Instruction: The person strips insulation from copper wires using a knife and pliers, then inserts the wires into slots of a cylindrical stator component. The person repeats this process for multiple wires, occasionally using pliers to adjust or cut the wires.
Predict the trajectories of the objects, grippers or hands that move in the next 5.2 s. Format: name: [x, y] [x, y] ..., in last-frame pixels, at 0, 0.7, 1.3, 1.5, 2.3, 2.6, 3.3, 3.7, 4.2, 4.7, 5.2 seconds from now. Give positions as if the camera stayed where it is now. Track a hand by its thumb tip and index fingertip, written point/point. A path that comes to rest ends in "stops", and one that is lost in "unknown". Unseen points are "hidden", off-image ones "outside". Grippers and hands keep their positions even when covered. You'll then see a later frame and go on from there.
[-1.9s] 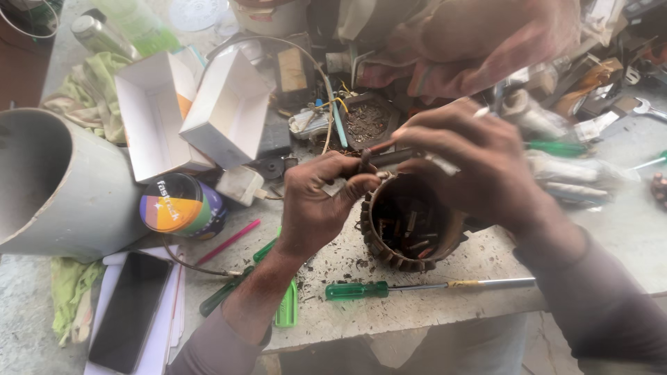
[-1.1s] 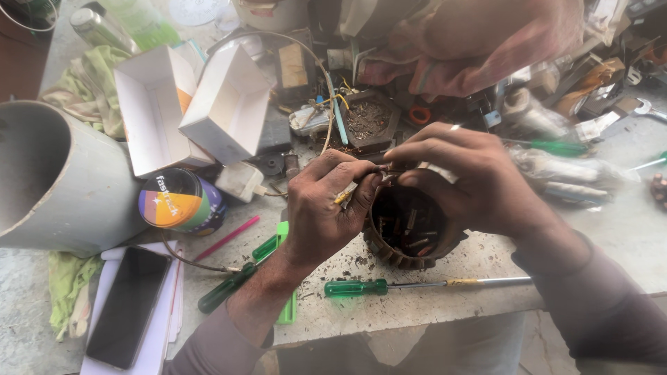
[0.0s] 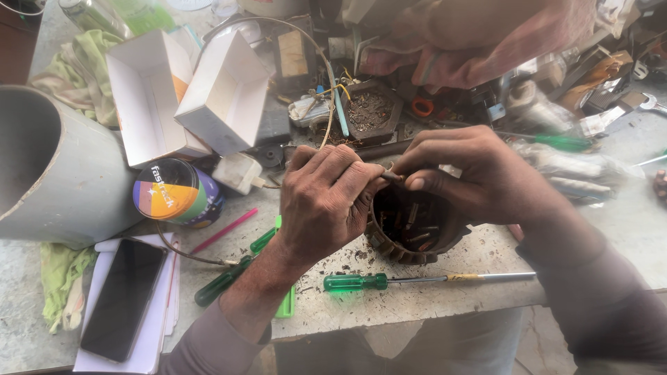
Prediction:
bent copper winding piece: [391, 176] [385, 174] [398, 201] [402, 202] [392, 181] [386, 166] [385, 163] [360, 149] [372, 153] [384, 157] [395, 169]
left hand: [387, 180]/[377, 173] [384, 177]/[368, 182] [397, 200]/[390, 194] [397, 197]/[390, 191] [391, 180]/[377, 181] [387, 172]/[372, 178] [383, 172]/[371, 180] [356, 147]/[349, 165] [372, 157]/[371, 165] [380, 166]/[380, 175] [389, 194]/[387, 169]
right hand: [407, 187]/[397, 174] [400, 183]/[398, 166] [417, 198]/[421, 217] [417, 192]/[427, 220] [414, 187]/[404, 181] [418, 166]/[404, 149] [410, 173]/[402, 154] [441, 136]/[439, 128] [471, 98]/[460, 94] [416, 143]/[412, 133] [395, 184]/[398, 177]

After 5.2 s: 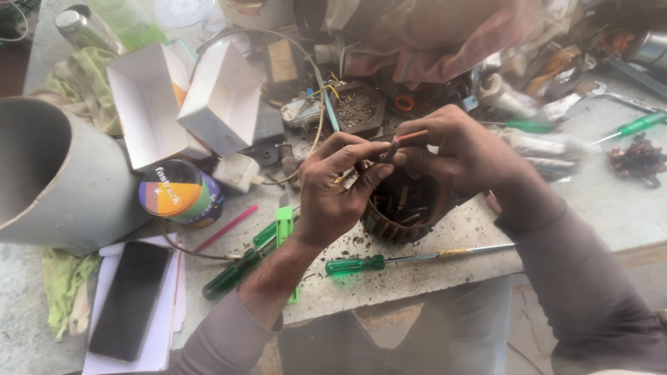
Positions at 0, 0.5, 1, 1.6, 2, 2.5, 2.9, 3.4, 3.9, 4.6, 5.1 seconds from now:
bent copper winding piece: [394, 148] [377, 150] [385, 156] [389, 166] [385, 163] [390, 155] [390, 151] [394, 156] [381, 156] [389, 176] [399, 193]
left hand: [391, 169]/[387, 148] [379, 165]/[377, 156] [383, 169]/[386, 152] [382, 174]/[387, 160] [376, 167]/[386, 157] [382, 173]/[380, 160] [380, 177]/[383, 166] [390, 184]/[386, 175] [374, 167]/[380, 157] [384, 181]/[389, 202] [402, 196]/[406, 199]
right hand: [395, 162]/[397, 156] [382, 152]/[380, 137] [393, 152]/[400, 158] [392, 171]/[401, 170] [388, 173]/[395, 173] [397, 161]/[399, 154] [398, 166]/[391, 161] [402, 156]/[408, 158] [386, 177]/[391, 142] [389, 198]/[394, 163] [396, 188]/[412, 180]

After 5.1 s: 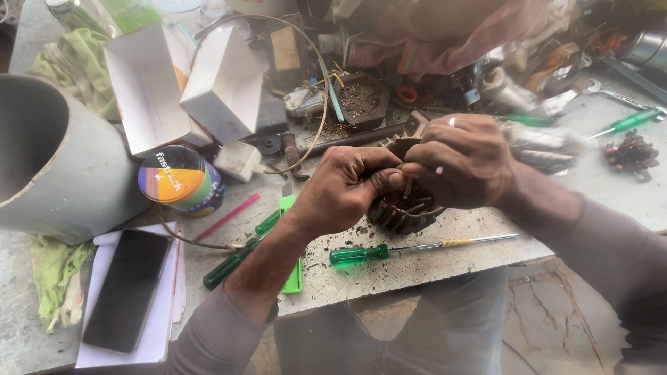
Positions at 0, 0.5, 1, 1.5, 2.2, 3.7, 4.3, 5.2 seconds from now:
bent copper winding piece: [404, 175] [400, 151] [378, 127] [361, 116] [361, 121] [367, 124] [373, 121] [374, 125]
left hand: [407, 178]/[410, 181] [390, 158]/[389, 144] [371, 138]/[369, 108] [353, 121]/[353, 113] [372, 132]/[361, 118] [367, 124]/[365, 123] [365, 134]/[371, 124] [351, 117]/[369, 119]
right hand: [402, 169]/[417, 162] [409, 151]/[411, 161] [401, 121]/[390, 127] [373, 118]/[367, 105] [370, 123]/[369, 113] [376, 128]/[381, 120] [382, 129]/[382, 124] [392, 123]/[388, 120]

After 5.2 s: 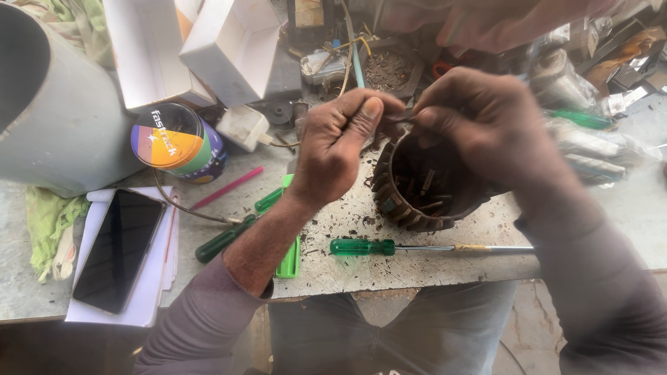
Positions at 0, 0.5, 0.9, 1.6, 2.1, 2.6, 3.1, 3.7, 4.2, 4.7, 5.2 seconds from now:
bent copper winding piece: [402, 118] [414, 105] [399, 118] [396, 110] [391, 108] [402, 110] [401, 121] [404, 125] [396, 113] stops
left hand: [377, 106]/[398, 110] [395, 127]/[403, 112] [396, 117]/[384, 119] [400, 126]/[398, 120] [388, 114]/[398, 137] [399, 123]/[398, 106] [390, 132]/[393, 119] [396, 125]/[401, 114] [396, 130]/[399, 125] [385, 118]/[385, 124] [395, 127]/[395, 127]
right hand: [425, 118]/[421, 113] [430, 101]/[420, 113] [406, 123]/[403, 125] [418, 111]/[423, 126] [401, 115]/[398, 110] [414, 110]/[419, 105] [407, 141]/[412, 127] [404, 140]/[403, 122] [398, 122]/[407, 119] [439, 74]/[424, 54] [407, 115]/[406, 107]

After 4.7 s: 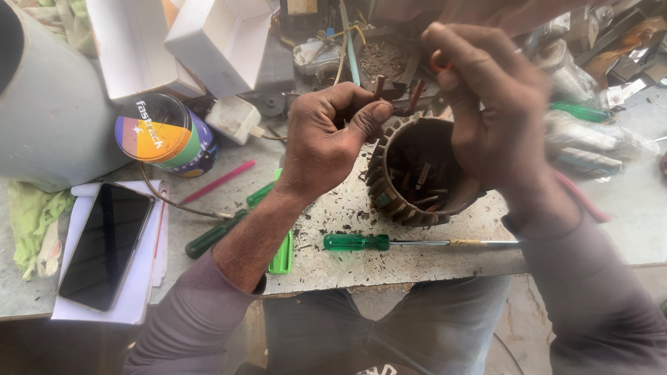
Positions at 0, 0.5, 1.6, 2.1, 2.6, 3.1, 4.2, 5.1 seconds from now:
bent copper winding piece: [397, 103] [395, 104] [408, 98] [409, 110] [411, 124] [401, 108] hidden hidden
left hand: [385, 109]/[385, 115] [396, 118]/[396, 118] [396, 109]/[397, 109] [405, 115]/[402, 115] [410, 137]/[406, 125] [393, 113]/[383, 110] [439, 171]/[422, 148] [398, 147]/[415, 139]
right hand: [443, 63]/[428, 41] [408, 106]/[407, 98] [414, 102]/[423, 85] [421, 110]/[427, 105] [429, 120]/[416, 122] [413, 126]/[406, 107] outside outside

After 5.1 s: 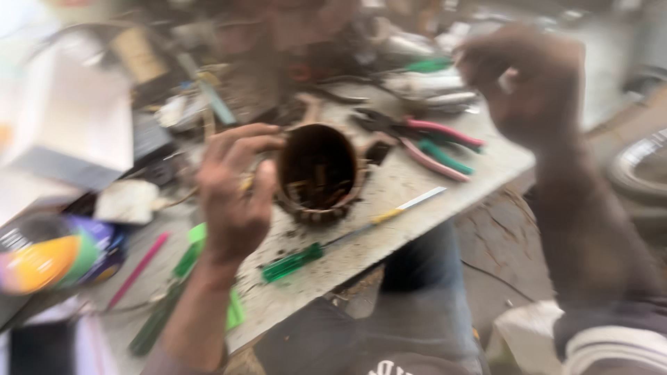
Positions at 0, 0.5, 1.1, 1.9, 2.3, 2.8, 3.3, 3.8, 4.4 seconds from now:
bent copper winding piece: hidden hidden [240, 135] [223, 131] [212, 128] [227, 127] [215, 130] [225, 130] [212, 128]
left hand: [263, 164]/[275, 150] [233, 154]/[248, 147] [255, 145]/[249, 129] [224, 135]/[224, 138] [223, 132]/[223, 138] [215, 127]/[223, 146] [200, 135]/[211, 127] [214, 137]/[212, 133] [201, 130]/[225, 137]
right hand: [466, 57]/[459, 54] [331, 167]/[325, 165] [256, 136]/[240, 121] [224, 128]/[222, 116] [238, 139]/[212, 120] [237, 88]/[249, 100] [238, 146]/[223, 133] [244, 146]/[220, 138] [236, 134]/[241, 121]

